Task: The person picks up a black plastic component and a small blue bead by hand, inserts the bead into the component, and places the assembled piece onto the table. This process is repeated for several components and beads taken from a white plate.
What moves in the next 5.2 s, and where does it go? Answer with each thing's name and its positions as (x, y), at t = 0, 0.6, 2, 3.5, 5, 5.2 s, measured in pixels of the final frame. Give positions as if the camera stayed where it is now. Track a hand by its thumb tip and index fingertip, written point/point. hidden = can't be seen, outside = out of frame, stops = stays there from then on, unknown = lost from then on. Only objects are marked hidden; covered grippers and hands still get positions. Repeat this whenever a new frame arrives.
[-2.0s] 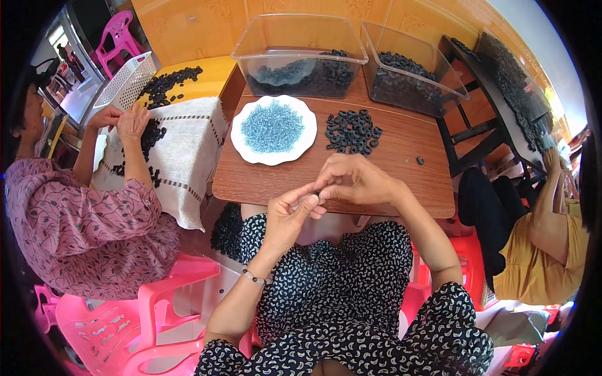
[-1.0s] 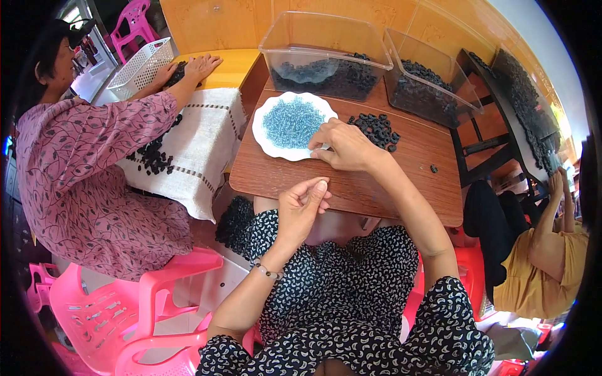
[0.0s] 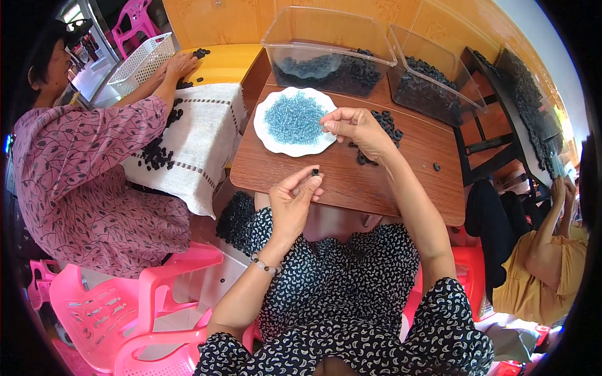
black plastic ring component: (315, 172) (325, 182) (325, 186) (332, 189) (336, 191) (342, 195)
small blue bead: (322, 125) (332, 175) hidden hidden hidden hidden
left hand: (318, 178)/(318, 166) (330, 190)/(325, 172) (332, 193)/(328, 177) (339, 196)/(334, 179) (341, 200)/(339, 181) (344, 202)/(345, 184)
right hand: (324, 125)/(322, 125) (337, 173)/(333, 172) outside (359, 114)/(352, 109) (359, 193)/(352, 186) (356, 194)/(349, 187)

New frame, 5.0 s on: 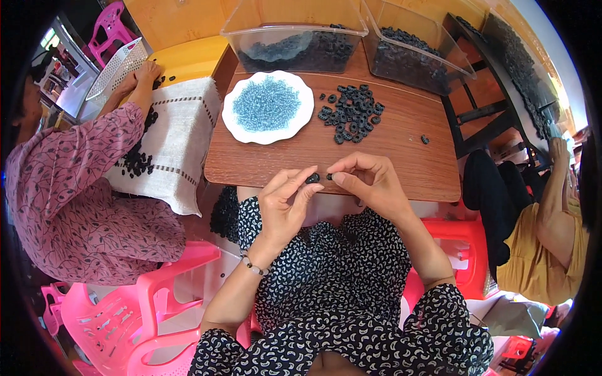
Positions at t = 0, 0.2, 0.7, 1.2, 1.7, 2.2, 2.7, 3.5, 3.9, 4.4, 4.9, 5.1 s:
black plastic ring component: (312, 178) (319, 181) (322, 181) (323, 182) (328, 186) (333, 193) (321, 182) (417, 24) hidden hidden hidden hidden
black plastic ring component: hidden hidden hidden hidden hidden hidden hidden hidden hidden hidden (329, 163) (316, 179)
left hand: (319, 186)/(315, 167) (322, 188)/(321, 169) (321, 187)/(321, 171) (324, 186)/(324, 172) (328, 191)/(331, 173) (333, 200)/(335, 182) (327, 197)/(320, 175) (319, 186)/(317, 182) (314, 187)/(312, 185) (314, 187)/(311, 184) (321, 189)/(314, 165) (320, 190)/(315, 166)
right hand: (336, 178)/(329, 171) (334, 179)/(326, 172) (330, 179)/(330, 173) (330, 181)/(329, 176) (346, 178)/(322, 177) (344, 187)/(317, 190) (340, 173)/(327, 182) (411, 27)/(417, 32) (364, 65)/(364, 66) (352, 88)/(354, 87) (332, 158)/(323, 151) (322, 175)/(318, 165)

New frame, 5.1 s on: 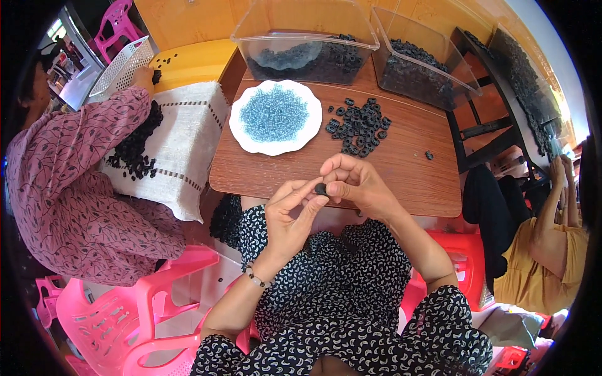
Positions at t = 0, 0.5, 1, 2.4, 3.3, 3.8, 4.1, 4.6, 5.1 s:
black plastic ring component: (322, 189) (306, 182) (302, 175) (292, 169) (303, 172) (310, 175) (319, 183) (312, 179) (314, 177)
small black plastic plug: (331, 109) (331, 109) (331, 109) (331, 109) (331, 109) (331, 109) (331, 109) (331, 109) (335, 125)
left hand: (325, 199)/(321, 176) (306, 185)/(310, 172) (303, 180)/(305, 166) (281, 168)/(293, 162) (295, 177)/(301, 166) (301, 180)/(311, 172) (315, 191)/(320, 181) (314, 184)/(317, 170) (314, 183)/(319, 170)
right hand: (328, 185)/(324, 175) (330, 158)/(329, 159) (309, 115)/(308, 111) (305, 138)/(306, 133) (317, 167)/(316, 166) (316, 181)/(314, 168) (324, 188)/(321, 176) (336, 122)/(335, 117) (332, 111)/(333, 108)

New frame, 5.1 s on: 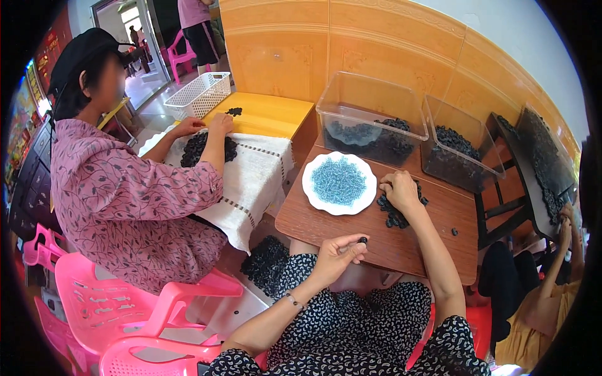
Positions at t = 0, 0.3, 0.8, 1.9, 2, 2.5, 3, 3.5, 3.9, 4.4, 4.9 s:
black plastic ring component: (363, 241) (366, 242) (369, 249) (371, 258) (370, 258) (372, 260) (373, 259) (374, 259) (377, 257) (381, 268) (376, 268)
small black plastic plug: (386, 202) (387, 213) (389, 233) (377, 255) hidden hidden hidden hidden hidden hidden hidden
left hand: (363, 245)/(367, 235) (366, 246)/(370, 237) (369, 254)/(372, 241) (374, 264)/(375, 249) (373, 264)/(375, 249) (371, 263)/(376, 251) (375, 263)/(377, 251) (372, 261)/(378, 251) (378, 263)/(381, 250) (379, 273)/(387, 259) (376, 274)/(384, 260)
right hand: (384, 185)/(384, 182) (392, 180)/(396, 179) (392, 234)/(389, 227) (380, 256)/(381, 252) (379, 258)/(381, 254) (380, 260)/(383, 259) (382, 261)/(384, 259) (380, 260)/(383, 257) (395, 252)/(385, 245) (395, 266)/(370, 264) (390, 263)/(365, 266)

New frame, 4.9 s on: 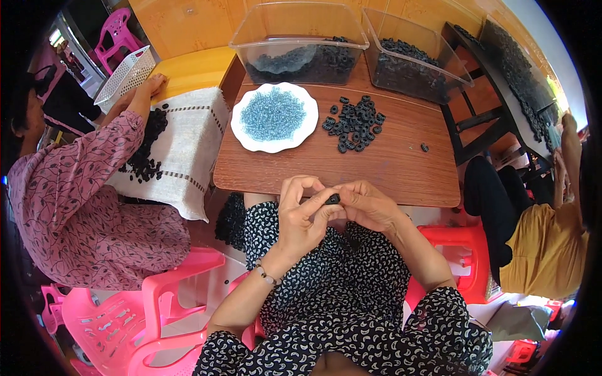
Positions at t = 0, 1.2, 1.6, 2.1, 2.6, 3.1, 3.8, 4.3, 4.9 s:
black plastic ring component: (343, 100) (343, 100) (343, 100) (339, 123) (333, 151) (326, 182) (297, 166) (295, 165) (305, 171)
left hand: (336, 207)/(338, 188) (329, 187)/(329, 181) (323, 187)/(323, 182) (325, 195)/(325, 193) (321, 189)/(320, 182) (327, 189)/(323, 169) (302, 167)/(299, 159) (296, 169)/(293, 157) (307, 175)/(302, 159)
right hand: (347, 190)/(320, 200) (410, 45)/(418, 53) (403, 55)/(403, 56) (346, 96)/(348, 95) (341, 108)/(343, 108) (325, 173)/(328, 172) (304, 148)/(300, 133) (302, 145)/(299, 139) (315, 158)/(311, 147)

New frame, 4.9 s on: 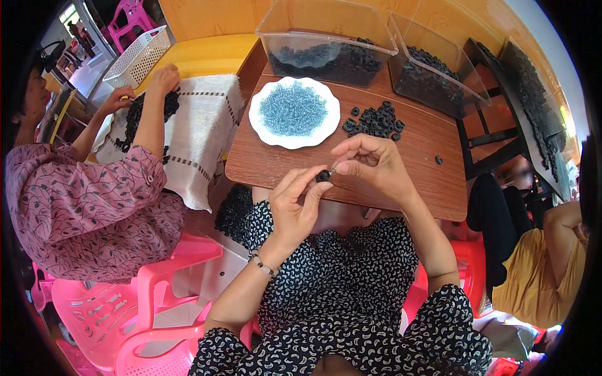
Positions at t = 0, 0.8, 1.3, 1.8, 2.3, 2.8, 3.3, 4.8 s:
black plastic ring component: (323, 176) (329, 181) (326, 178) (330, 181) (331, 180) (337, 182) (343, 187) (360, 198)
left hand: (326, 183)/(323, 165) (331, 188)/(329, 169) (330, 184)/(326, 169) (333, 187)/(330, 171) (334, 186)/(331, 170) (338, 190)/(338, 173) (338, 193)/(341, 177) (348, 207)/(361, 189)
right hand: (338, 168)/(334, 154) (376, 134)/(374, 135) (377, 104)/(375, 104) (371, 111)/(371, 110) (370, 114)/(366, 113) (355, 180)/(346, 173) (350, 187)/(349, 180) (370, 196)/(339, 197)

